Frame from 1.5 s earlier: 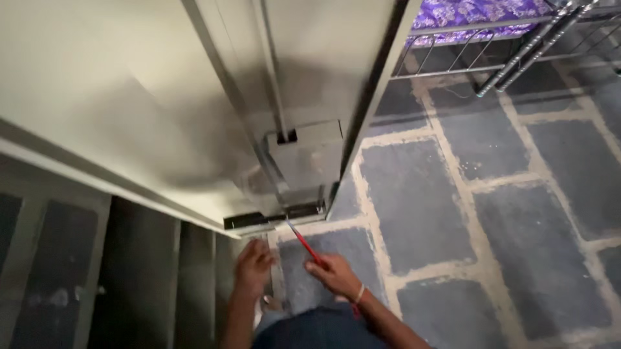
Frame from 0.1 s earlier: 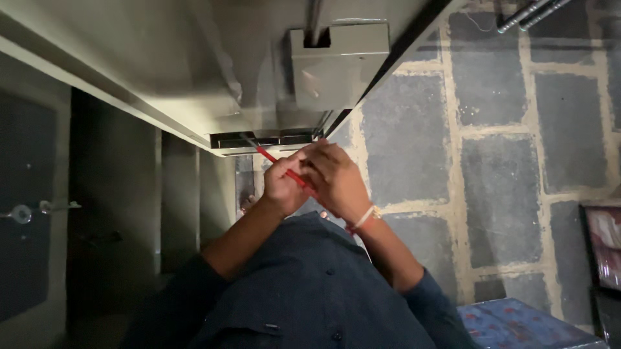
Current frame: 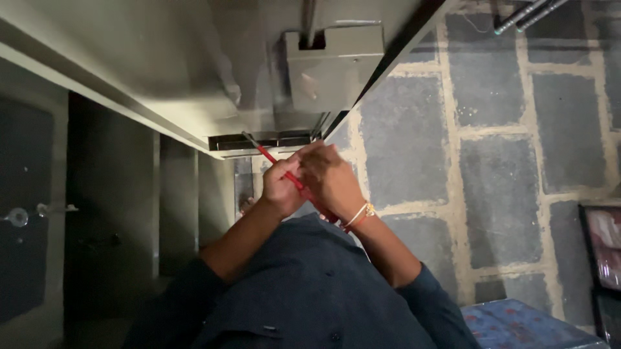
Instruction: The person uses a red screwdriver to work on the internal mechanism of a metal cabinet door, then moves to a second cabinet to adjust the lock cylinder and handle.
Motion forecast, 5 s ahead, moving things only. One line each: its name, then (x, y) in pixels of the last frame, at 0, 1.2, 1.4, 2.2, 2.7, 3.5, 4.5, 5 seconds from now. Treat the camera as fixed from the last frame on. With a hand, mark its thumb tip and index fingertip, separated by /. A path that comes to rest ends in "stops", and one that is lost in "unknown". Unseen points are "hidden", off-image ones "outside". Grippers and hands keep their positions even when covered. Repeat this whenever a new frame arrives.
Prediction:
red screwdriver: (284, 171) (287, 61) (291, 51) (282, 39) (285, 38) (283, 45) (282, 50) (285, 51)
small metal screw: hidden hidden hidden (328, 123) (330, 101) (341, 53) hidden hidden
left hand: (290, 160)/(321, 146) (314, 58)/(305, 49) (318, 46)/(309, 42) (323, 50)/(301, 33) (322, 54)/(299, 40) (316, 55)/(295, 41) (311, 52)/(296, 44) (310, 49)/(297, 44)
right hand: (304, 175)/(300, 159) (345, 157)/(337, 151) (337, 151)/(329, 146) (323, 137)/(324, 135) (333, 109)/(336, 102) (340, 59)/(345, 56) (339, 56)/(345, 58) (342, 48)/(342, 60)

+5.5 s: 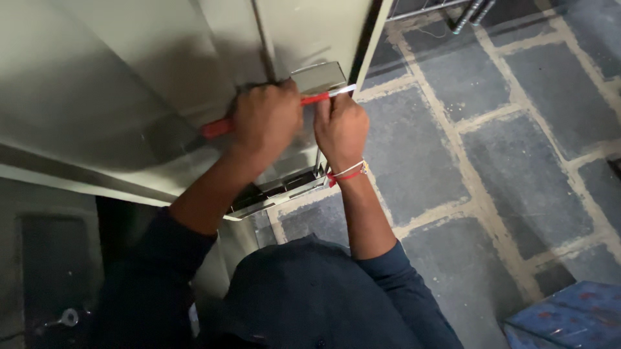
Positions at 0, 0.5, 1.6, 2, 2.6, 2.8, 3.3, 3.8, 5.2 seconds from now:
left hand: (292, 97)/(286, 100) (298, 107)/(290, 103) (300, 114)/(289, 106) (297, 113)/(288, 107) (294, 115)/(288, 105) (295, 111)/(289, 108) stops
right hand: (322, 92)/(329, 103) (326, 98)/(334, 99) (328, 107)/(337, 107) (327, 109)/(336, 105) (328, 107)/(332, 117) (331, 99)/(325, 115) (326, 110)/(336, 109) (329, 105)/(333, 107) (328, 104)/(334, 108)

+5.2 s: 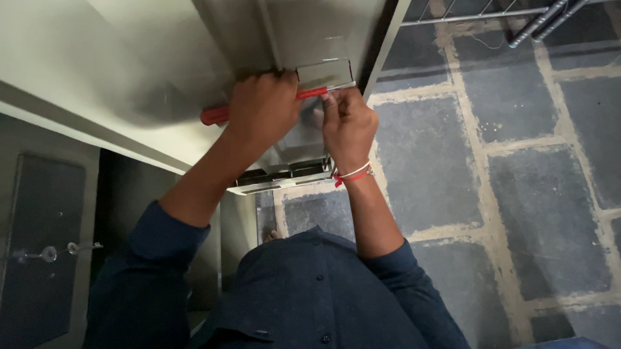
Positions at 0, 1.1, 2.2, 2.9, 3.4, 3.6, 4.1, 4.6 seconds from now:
red screwdriver: (276, 101) (278, 100) (277, 102) (276, 98) (274, 94) (276, 93) (258, 157) (278, 121)
left hand: (299, 97)/(289, 90) (299, 100)/(292, 93) (298, 97)/(290, 91) (294, 94)/(285, 92) (289, 90)/(281, 85) (291, 94)/(283, 87) (275, 139)/(255, 110) (320, 120)/(286, 102)
right hand: (327, 94)/(334, 99) (329, 86)/(331, 100) (347, 145)/(340, 143) (315, 160)/(313, 158) (309, 147)/(309, 140) (311, 138)/(311, 138) stops

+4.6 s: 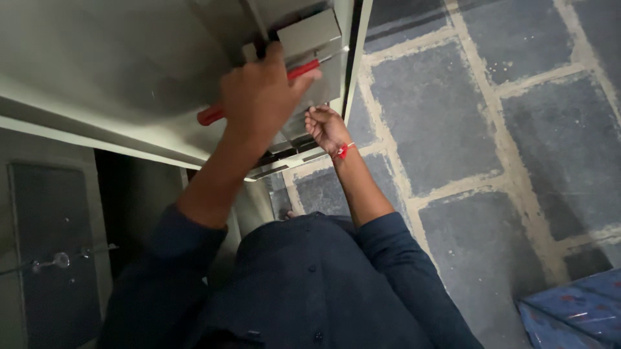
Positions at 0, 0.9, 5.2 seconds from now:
red screwdriver: (272, 84) (262, 75) (255, 39)
left hand: (317, 76)/(277, 62) (295, 64)/(262, 56) (286, 25)/(277, 22)
right hand: (308, 102)/(308, 101) (307, 71)/(316, 78) (315, 18)/(323, 26)

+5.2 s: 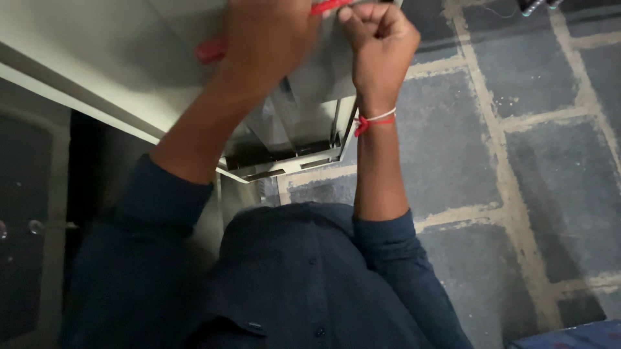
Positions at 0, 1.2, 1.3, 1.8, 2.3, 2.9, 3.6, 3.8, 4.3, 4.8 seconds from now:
red screwdriver: (281, 21) (287, 43) (287, 44) (291, 45) (295, 42) (292, 41) (292, 44) (291, 45) (286, 49) (287, 49)
left hand: (316, 12)/(307, 7) (312, 40)/(294, 24) (313, 39)/(294, 27) (311, 40)/(299, 25) (314, 35)/(300, 22) (313, 36)/(301, 22) (313, 39)/(299, 26) (308, 34)/(299, 23) (308, 42)/(293, 24) (310, 43)/(297, 32)
right hand: (345, 9)/(352, 18) (340, 28)/(346, 36) (339, 26)/(349, 31) (348, 23)/(351, 35) (353, 18)/(362, 27) (357, 18)/(349, 43) (339, 25)/(352, 22) (345, 22)/(347, 33) (339, 38)/(349, 40) (340, 26)/(349, 30)

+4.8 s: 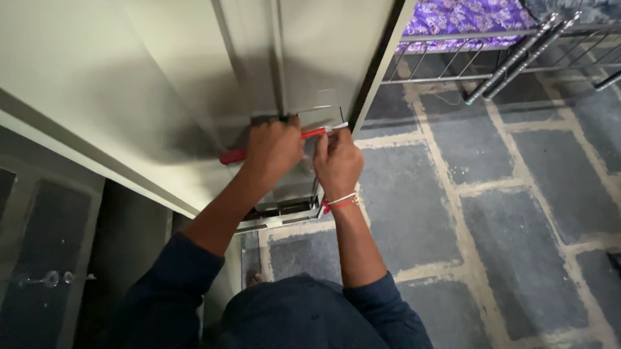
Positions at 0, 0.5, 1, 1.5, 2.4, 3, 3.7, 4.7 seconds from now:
red screwdriver: (283, 142) (278, 148) (270, 229) (298, 203) (290, 191) (294, 184) (287, 187) (279, 194)
left hand: (301, 139)/(292, 131) (295, 140)/(290, 127) (277, 208)/(284, 208) (295, 175)/(294, 188) (286, 169)/(287, 176) (289, 162)/(296, 164) (285, 167)/(289, 172) (293, 181)/(292, 176)
right hand: (323, 132)/(329, 134) (340, 188)/(338, 184) (320, 244)/(320, 253) (333, 236)/(337, 240) (330, 204)/(330, 204) (304, 169)/(304, 170) (301, 171)/(303, 169) (303, 186)/(300, 189)

